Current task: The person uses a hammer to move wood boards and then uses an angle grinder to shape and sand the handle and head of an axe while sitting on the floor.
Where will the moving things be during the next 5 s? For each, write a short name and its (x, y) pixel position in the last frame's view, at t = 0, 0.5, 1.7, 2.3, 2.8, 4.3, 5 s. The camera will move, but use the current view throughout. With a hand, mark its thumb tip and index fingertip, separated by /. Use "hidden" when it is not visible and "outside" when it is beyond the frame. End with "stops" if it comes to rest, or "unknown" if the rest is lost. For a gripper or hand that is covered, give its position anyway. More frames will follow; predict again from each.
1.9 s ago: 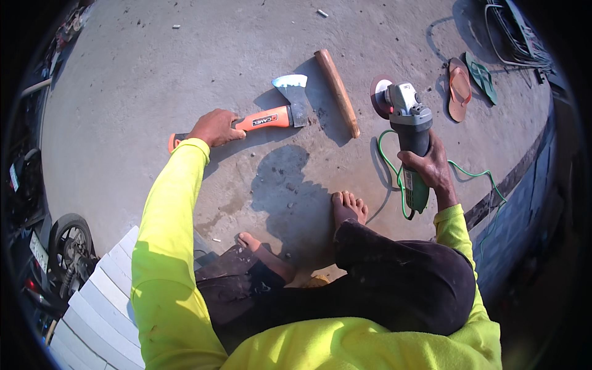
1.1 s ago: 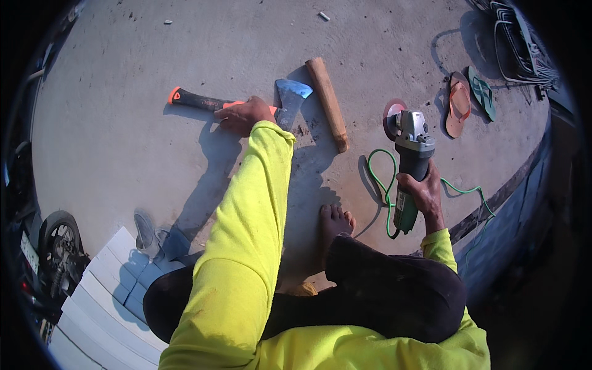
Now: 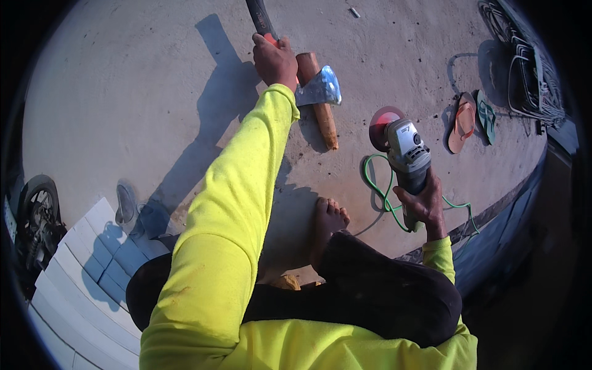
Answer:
axe with orange and black handle: (273, 46) (289, 46) (296, 56) stops
green and grey angle grinder: (408, 162) (400, 158) (386, 88) (378, 90) (377, 95) (379, 104) (380, 79)
left hand: (285, 38)/(266, 40) (299, 36)/(279, 37) (293, 41)/(282, 29) stops
right hand: (399, 190)/(412, 159) (400, 183)/(408, 150) (407, 104)/(392, 76) (404, 105)/(386, 79) (406, 108)/(386, 80) (407, 107)/(386, 82) (404, 100)/(389, 75)

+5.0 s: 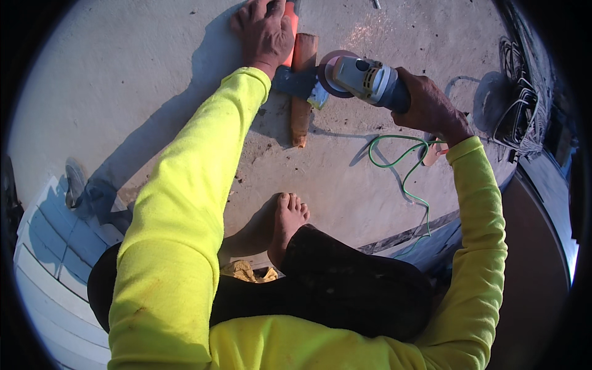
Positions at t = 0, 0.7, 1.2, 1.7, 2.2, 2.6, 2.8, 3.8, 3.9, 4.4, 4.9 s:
axe with orange and black handle: (291, 30) (290, 35) (293, 37) (293, 37) (292, 37) (291, 34) (294, 34) (293, 36) (290, 36) (293, 42) (403, 117)
green and grey angle grinder: (378, 85) (367, 110) (372, 107) (368, 121) (363, 125) (371, 110) (382, 84) (408, 71) (421, 84) (379, 158) (434, 245)
left hand: (291, 11)/outside (289, 12)/outside (291, 10)/outside (293, 9)/outside (290, 12)/outside (289, 9)/outside (290, 12)/(283, 1) (287, 14)/outside (278, 14)/outside (282, 17)/outside (382, 264)/(358, 259)
right hand: (397, 115)/(390, 84) (390, 135)/(381, 101) (394, 137)/(386, 101) (393, 139)/(384, 105) (391, 139)/(381, 105) (401, 125)/(387, 93) (404, 108)/(394, 77) (414, 96)/(418, 66) (418, 113)/(426, 81) (371, 185)/(384, 154) (438, 232)/(427, 218)

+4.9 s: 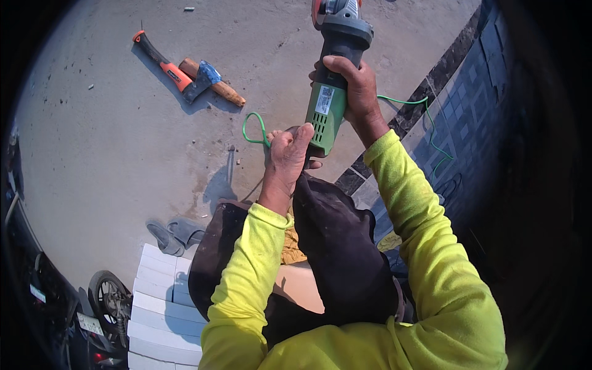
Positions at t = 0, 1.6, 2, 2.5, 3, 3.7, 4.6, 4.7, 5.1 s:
green and grey angle grinder: (336, 69) (381, 290) (355, 265) (349, 263) (357, 263) stops
white power strip: hidden (443, 217) (431, 192) (411, 238) (383, 245) (402, 277) (407, 246) (405, 226) (393, 249)
green power cord with plug: (252, 129) (442, 233) (392, 235) (392, 235) (397, 210) (399, 252) (385, 247) (381, 238) (360, 264)
left hand: (309, 123)/(314, 136) (460, 206)/(464, 204) (419, 172)/(438, 165) (395, 225)/(405, 218) (375, 232)/(379, 226) (387, 285)/(389, 278) (416, 235)/(413, 229) (418, 216)/(415, 205) (401, 244)/(394, 240)
right hand: (326, 59)/(324, 59) (384, 285)/(377, 284) (357, 259)/(353, 259) (349, 258)/(345, 260) (369, 256)/(365, 253) (389, 279)/(388, 277) (377, 299)/(375, 298) (371, 299)/(369, 298) (375, 275)/(369, 271)

